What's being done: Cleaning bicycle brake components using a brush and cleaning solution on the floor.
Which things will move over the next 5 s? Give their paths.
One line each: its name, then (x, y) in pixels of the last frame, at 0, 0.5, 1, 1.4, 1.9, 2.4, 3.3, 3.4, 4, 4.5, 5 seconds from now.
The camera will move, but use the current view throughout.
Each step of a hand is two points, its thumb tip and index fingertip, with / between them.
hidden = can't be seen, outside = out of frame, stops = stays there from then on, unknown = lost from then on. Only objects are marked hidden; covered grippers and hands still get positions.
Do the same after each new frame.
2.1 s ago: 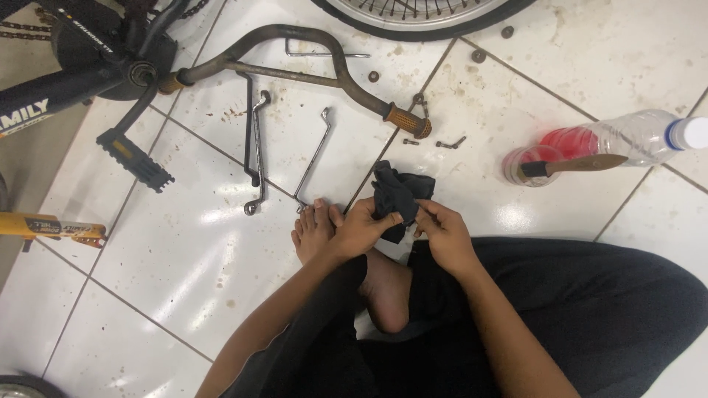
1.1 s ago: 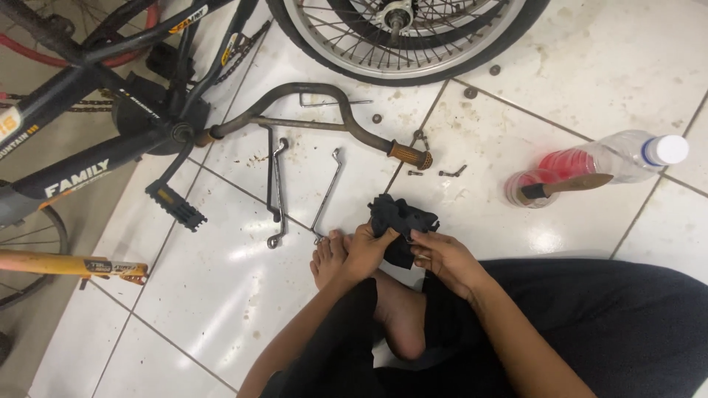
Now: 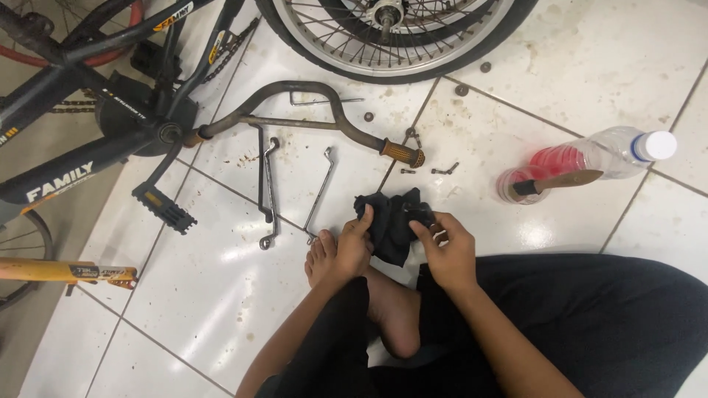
black cloth rag: (389, 223) (389, 225) (387, 224) (394, 230) (365, 230) (380, 227) stops
black square clamp plate: (418, 213) (417, 224) (437, 211) (441, 202) (444, 196) (440, 202) stops
small metal bolt: (438, 171) (438, 171) (438, 171) (438, 171) (438, 171) (438, 171) (432, 172) (430, 172) (396, 210) (402, 214) hidden
left hand: (369, 207)/(373, 234) (366, 206)/(374, 226) (361, 211)/(370, 220) (390, 220)/(378, 225) (349, 254)/(344, 214) (360, 237)/(367, 227) (372, 226)/(374, 239) (372, 224)/(374, 239) (374, 227)/(373, 240) (384, 222)/(379, 234) (382, 229)/(374, 242)
right hand: (414, 221)/(421, 218) (410, 226)/(417, 227) (428, 216)/(435, 210) (440, 210)/(442, 202) (445, 209)/(447, 197) (438, 216)/(442, 205) (429, 179)/(431, 171) (428, 179)/(431, 173) (397, 213)/(399, 212) (403, 220)/(405, 212) (417, 218)/(419, 205)

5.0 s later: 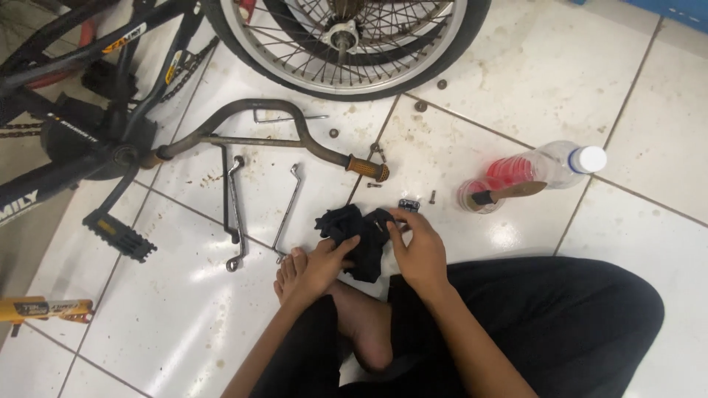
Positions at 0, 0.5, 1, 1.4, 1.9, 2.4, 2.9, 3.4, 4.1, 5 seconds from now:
black cloth rag: (356, 237) (371, 225) stops
round flange nut: (441, 84) (441, 84) hidden hidden hidden (431, 166) stops
round flange nut: (375, 147) (375, 147) (375, 147) (375, 147) (375, 147) (375, 147) (379, 143) (398, 148) (426, 155) (426, 155)
small metal bolt: (383, 156) (383, 156) (383, 156) (383, 156) hidden hidden hidden hidden (396, 147) (392, 150)
left hand: (359, 234)/(352, 246) (348, 211)/(334, 236) (350, 164)/(345, 148) (333, 152)/(334, 137) (383, 150)/(386, 145) (401, 172)/(409, 162) (418, 169)/(417, 160) (422, 156)/(418, 160) (390, 137)/(398, 133) (388, 150)/(393, 136)
right hand: (392, 222)/(393, 209) (411, 143)/(433, 119) (402, 113)/(429, 98) (420, 113)/(419, 99) (411, 154)/(409, 143) (429, 189)/(437, 163) (430, 196)/(437, 166) (432, 189)/(438, 162) (430, 194)/(436, 164) (416, 198)/(433, 172)

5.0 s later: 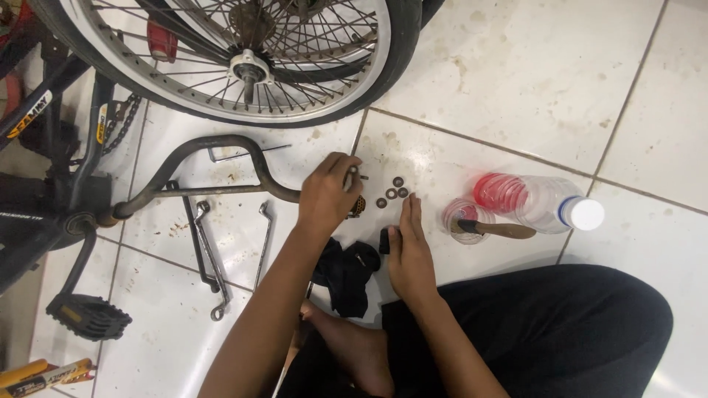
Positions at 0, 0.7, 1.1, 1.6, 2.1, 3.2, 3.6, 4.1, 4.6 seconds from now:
wooden-handled paintbrush: (494, 229) (494, 229) (494, 229) (494, 229) (494, 229) (508, 248) (504, 263) (508, 259) (521, 270)
small metal bolt: hidden hidden hidden (355, 211) (364, 226) (370, 226) stops
small metal bolt: (362, 177) (363, 176) (369, 182) (376, 191) stops
left hand: (356, 179)/(359, 163) (361, 181)/(360, 173) (374, 190)/(369, 185) (346, 223)/(343, 209) (362, 233)/(353, 221) (460, 243)/(456, 199) stops
right hand: (393, 230)/(409, 198) (396, 227)/(410, 192) (391, 232)/(405, 196) (391, 248)/(406, 211) (439, 258)/(447, 239) (478, 235)/(485, 235) (479, 243)/(477, 247) (488, 247)/(488, 245) (495, 246)/(489, 248)

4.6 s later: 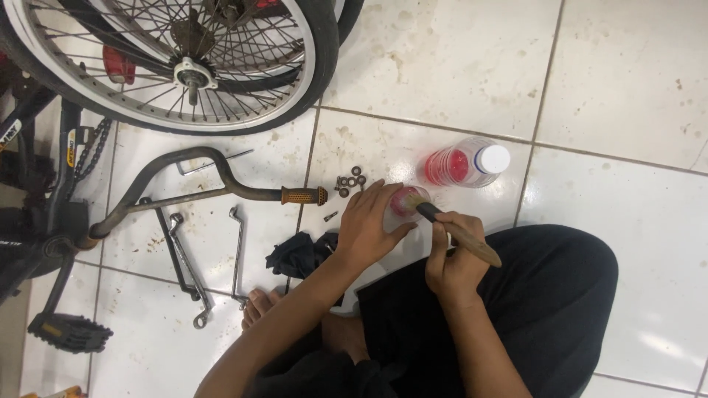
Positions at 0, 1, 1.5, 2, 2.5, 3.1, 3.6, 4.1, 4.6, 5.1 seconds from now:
wooden-handled paintbrush: (454, 230) (406, 246) (371, 251) (347, 264) (344, 266) (340, 264) (338, 262) (339, 264) (335, 269) (330, 273)
small metal bolt: (330, 216) (325, 212) (310, 248) (314, 254) (304, 259) (303, 258) (307, 252) stops
left hand: (413, 224)/(402, 183) (323, 220)/(315, 208) (308, 252)/(302, 246) (312, 261)/(307, 253) (308, 263)/(302, 247) (308, 260)/(300, 239) (309, 256)/(304, 246) stops
right hand: (435, 216)/(432, 220) (387, 236)/(397, 235) (369, 240)/(359, 251) (345, 260)/(340, 258) (340, 260)/(335, 258) (338, 257)/(333, 257) (336, 254)/(331, 255) (338, 256)/(333, 254) (331, 259)/(327, 257) (326, 261)/(320, 262)

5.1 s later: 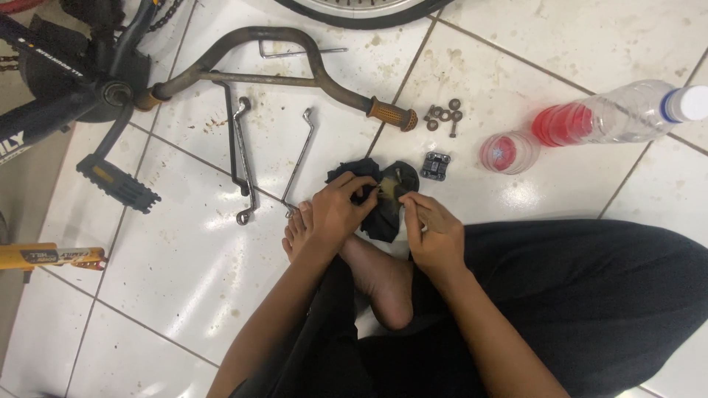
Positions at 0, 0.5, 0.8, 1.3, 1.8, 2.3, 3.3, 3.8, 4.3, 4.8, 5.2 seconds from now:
wooden-handled paintbrush: (418, 210) (421, 210) (416, 208) (428, 206) (462, 202) (453, 205) (435, 206) (435, 217) (464, 228) (488, 249) (461, 233)
small metal bolt: (376, 188) (381, 190) (380, 190) (380, 188) (382, 190) (384, 193) (379, 189) (377, 191) (381, 216) (376, 233) (352, 202)
left hand: (377, 191)/(373, 186) (378, 194)/(373, 188) (379, 194)/(374, 188) (376, 193)/(372, 187) (376, 193)/(371, 189) (378, 196)/(374, 191) (374, 193)/(371, 184) (375, 192)/(372, 183) (376, 228)/(374, 213) (369, 249)/(368, 235) (351, 205)/(346, 199)
right hand: (409, 198)/(400, 198) (415, 198)/(407, 200) (412, 197)/(406, 199) (423, 198)/(412, 202) (464, 190)/(441, 195) (454, 193)/(435, 196) (428, 202)/(418, 202) (433, 206)/(420, 206) (460, 215)/(440, 215) (482, 240)/(460, 241) (457, 224)/(441, 223)

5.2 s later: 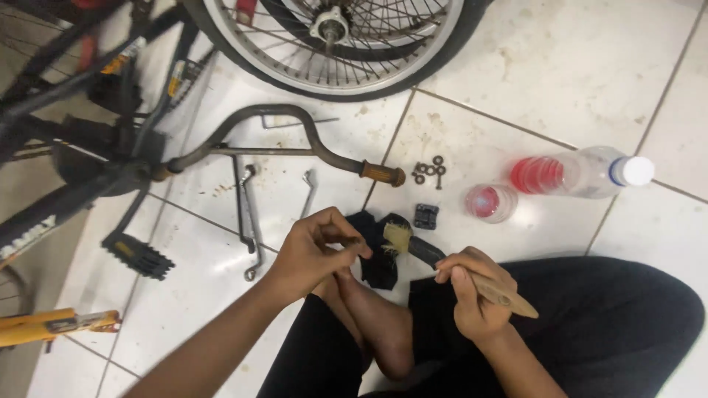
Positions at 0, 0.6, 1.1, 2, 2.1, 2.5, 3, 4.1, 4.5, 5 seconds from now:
wooden-handled paintbrush: (459, 272) (445, 251) (447, 258) (437, 242) (445, 236) (438, 246) (427, 258) (430, 250) (455, 230) (455, 232)
small metal bolt: (358, 248) (379, 236) (383, 234) (376, 234) (376, 231) (374, 231) hidden hidden (375, 230) (386, 220)
left hand: (357, 250)/(352, 246) (387, 239)/(382, 229) (388, 239)/(387, 233) (369, 234)/(369, 216) (367, 238)/(366, 214) (363, 234)/(358, 213) (363, 234)/(358, 213) (363, 233)/(358, 218) (370, 231)/(360, 215) (384, 227)/(377, 213)
right hand: (455, 264)/(440, 263) (444, 241)/(429, 247) (445, 248)/(430, 254) (435, 233)/(420, 242) (441, 229)/(425, 238) (433, 238)/(418, 245) (423, 248)/(409, 255) (426, 241)/(411, 247) (451, 221)/(436, 229) (453, 222)/(439, 230)

